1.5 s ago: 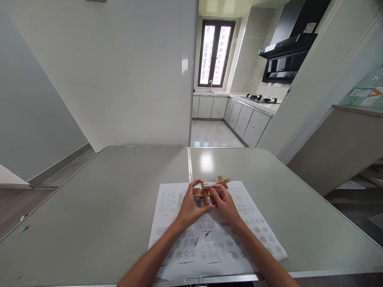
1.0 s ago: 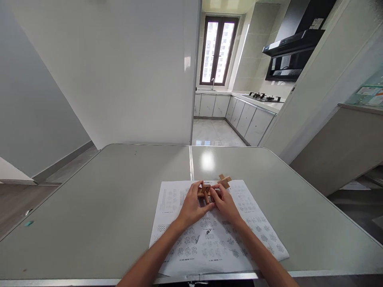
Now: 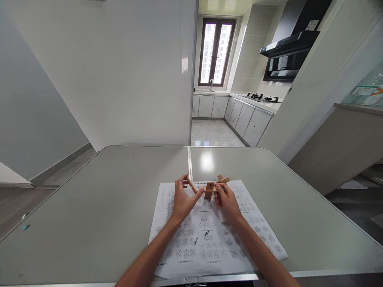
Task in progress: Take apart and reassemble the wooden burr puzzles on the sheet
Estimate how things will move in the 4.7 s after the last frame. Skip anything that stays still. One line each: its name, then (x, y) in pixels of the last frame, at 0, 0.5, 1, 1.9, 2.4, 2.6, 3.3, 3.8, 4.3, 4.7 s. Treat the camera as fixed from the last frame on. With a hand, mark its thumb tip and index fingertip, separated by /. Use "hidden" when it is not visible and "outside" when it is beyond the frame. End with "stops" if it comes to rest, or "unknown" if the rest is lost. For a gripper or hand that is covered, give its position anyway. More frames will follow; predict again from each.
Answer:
flat notched wooden piece: (193, 186) (185, 186) (187, 187) (172, 200) stops
flat notched wooden piece: (209, 191) (208, 190) (206, 191) (203, 194) (196, 213) (193, 224) (155, 212) (158, 212) (159, 213) (159, 217)
flat wooden piece with oval slot: (206, 190) (206, 189) (205, 190) (203, 193) (198, 217) (195, 227) (194, 205) (182, 198) (177, 198) (180, 200)
left hand: (202, 188)/(189, 175) (193, 188)/(183, 176) (193, 191)/(187, 178) (180, 202)/(168, 187) (199, 225)/(199, 217) (199, 231)/(204, 238) (155, 217)/(149, 208) (162, 215)/(154, 205) (163, 223)/(157, 209) (164, 224)/(161, 213)
right hand: (216, 183)/(214, 188) (216, 183)/(213, 188) (214, 183)/(211, 189) (210, 185)/(206, 192) (207, 205)/(202, 213) (206, 216)/(199, 223) (200, 207)/(196, 205) (189, 198)/(184, 197) (185, 201)/(183, 196) (188, 209)/(186, 201)

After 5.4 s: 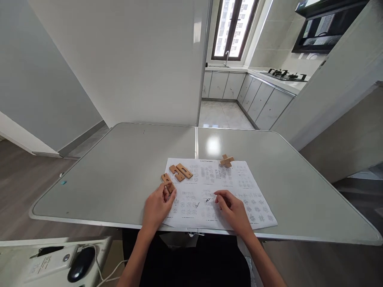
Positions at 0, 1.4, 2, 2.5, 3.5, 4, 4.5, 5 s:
pale notched wooden bar with marked end: (226, 161) (226, 161) (226, 161) (226, 161) (213, 167) (201, 191) (200, 199) (200, 199)
left hand: (174, 189)/(172, 185) (174, 189)/(174, 187) (174, 189)/(174, 188) (174, 190)/(174, 188) (174, 189)/(175, 185) (202, 207)/(198, 181) (206, 212)/(202, 190) (207, 211)/(202, 188)
right hand: (217, 194)/(214, 196) (217, 193)/(214, 194) (218, 193)/(214, 194) (218, 186)/(216, 186) (215, 170)/(210, 180) (203, 201)/(201, 207) (201, 204)/(197, 206) (202, 202)/(196, 200)

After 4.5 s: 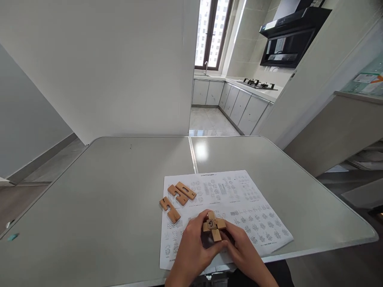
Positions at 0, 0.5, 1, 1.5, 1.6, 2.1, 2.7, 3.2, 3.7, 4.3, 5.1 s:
pale notched wooden bar with marked end: (212, 225) (214, 226) (213, 228) (211, 227) (212, 227) (214, 231) (215, 231) (217, 237) (225, 255) (233, 274) (229, 249)
left hand: (227, 244)/(214, 214) (228, 244)/(215, 213) (228, 247)/(213, 215) (224, 246)/(212, 216) (226, 247)/(214, 219) (227, 248)/(214, 216) (223, 245)/(213, 213) (232, 258)/(219, 219) outside/(231, 232) outside/(250, 257) (241, 277)/(225, 225)
right hand: (218, 233)/(213, 237) (218, 231)/(210, 228) (220, 231)/(211, 226) (216, 234)/(213, 241) (216, 235)/(213, 241) (217, 235)/(209, 231) (218, 231)/(208, 225) (219, 236)/(210, 236) (225, 252)/(220, 263) (234, 283)/(231, 279) (227, 245)/(223, 239)

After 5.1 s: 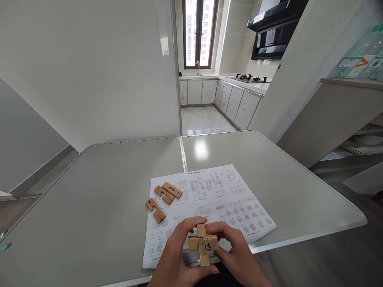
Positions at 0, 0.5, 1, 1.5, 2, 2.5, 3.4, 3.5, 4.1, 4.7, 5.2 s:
pale notched wooden bar with marked end: (206, 246) (200, 223) (211, 227) (219, 213) (218, 217) (214, 224) (212, 224) (211, 223) (210, 223) (214, 224) (212, 216)
pale notched wooden bar: hidden hidden (200, 234) (192, 222) (192, 222) (192, 220) (193, 223) (193, 222) (192, 225) stops
pale notched wooden bar: hidden hidden (200, 223) (210, 209) (208, 213) (203, 224) (202, 226) (201, 226) (200, 227) (202, 225) (201, 224)
left hand: (217, 271)/(205, 222) (211, 248)/(203, 222) (212, 245)/(204, 236) (196, 230)/(190, 210) (199, 230)/(191, 207) (200, 229)/(201, 223) (202, 232)/(203, 225) (201, 232)/(201, 227) (201, 232)/(199, 229) stops
right hand: (208, 242)/(204, 236) (206, 237)/(203, 222) (209, 244)/(203, 210) (213, 224)/(214, 199) (212, 229)/(211, 203) (214, 237)/(206, 211) (216, 237)/(205, 210) (214, 234)/(206, 207) (214, 230)/(206, 211) (212, 234)/(206, 210) (220, 222)/(208, 208)

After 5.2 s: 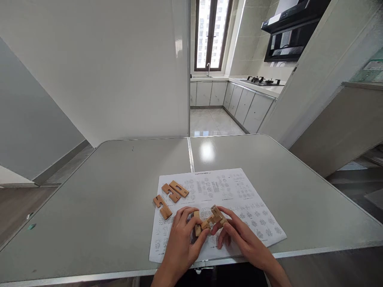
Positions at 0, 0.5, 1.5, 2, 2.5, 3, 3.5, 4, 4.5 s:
pale notched wooden bar with marked end: (218, 216) (219, 216) (222, 210) (223, 210) (222, 213) (212, 215) (205, 220) (205, 211) (189, 203)
pale notched wooden bar: (197, 223) (197, 223) (192, 222) (189, 226) hidden hidden hidden hidden hidden
pale notched wooden bar: (207, 223) (207, 222) (204, 217) (199, 215) (200, 215) (199, 216) (200, 212) (195, 211) (182, 204)
left hand: (206, 229)/(204, 228) (206, 230)/(204, 228) (199, 222)/(197, 223) (197, 224)/(193, 222) (204, 236)/(200, 205) (207, 237)/(203, 205) (207, 232)/(207, 205) (196, 222)/(203, 206) (184, 213)/(185, 199)
right hand: (226, 223)/(214, 208) (222, 224)/(214, 212) (226, 217)/(217, 206) (225, 217)/(219, 204) (223, 219)/(217, 205) (217, 231)/(210, 209) (219, 231)/(208, 216) (220, 225)/(211, 218) (221, 224)/(212, 219)

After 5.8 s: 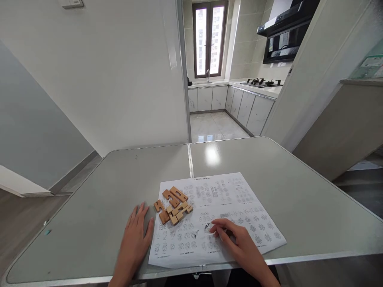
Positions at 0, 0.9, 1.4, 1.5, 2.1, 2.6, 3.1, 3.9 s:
flat notched wooden piece: (162, 211) (162, 211) (162, 211) (162, 211) (162, 211) (162, 211) (162, 211) (156, 201)
flat wooden piece with oval slot: (179, 195) (179, 195) (179, 195) (179, 195) (179, 195) (179, 195) (177, 196) (177, 187)
left hand: (151, 220)/(149, 208) (152, 222)/(149, 209) (153, 222)/(151, 210) (153, 222)/(151, 210) (153, 223)/(153, 211) (153, 224)/(153, 211) (159, 229)/(155, 207) (161, 208)/(146, 193)
right hand: (218, 227)/(211, 226) (217, 227)/(211, 226) (217, 228)/(211, 228) (216, 227)/(211, 228) (208, 221)/(204, 222) (190, 199)/(186, 201) (181, 200)/(182, 194) (178, 189)/(182, 194)

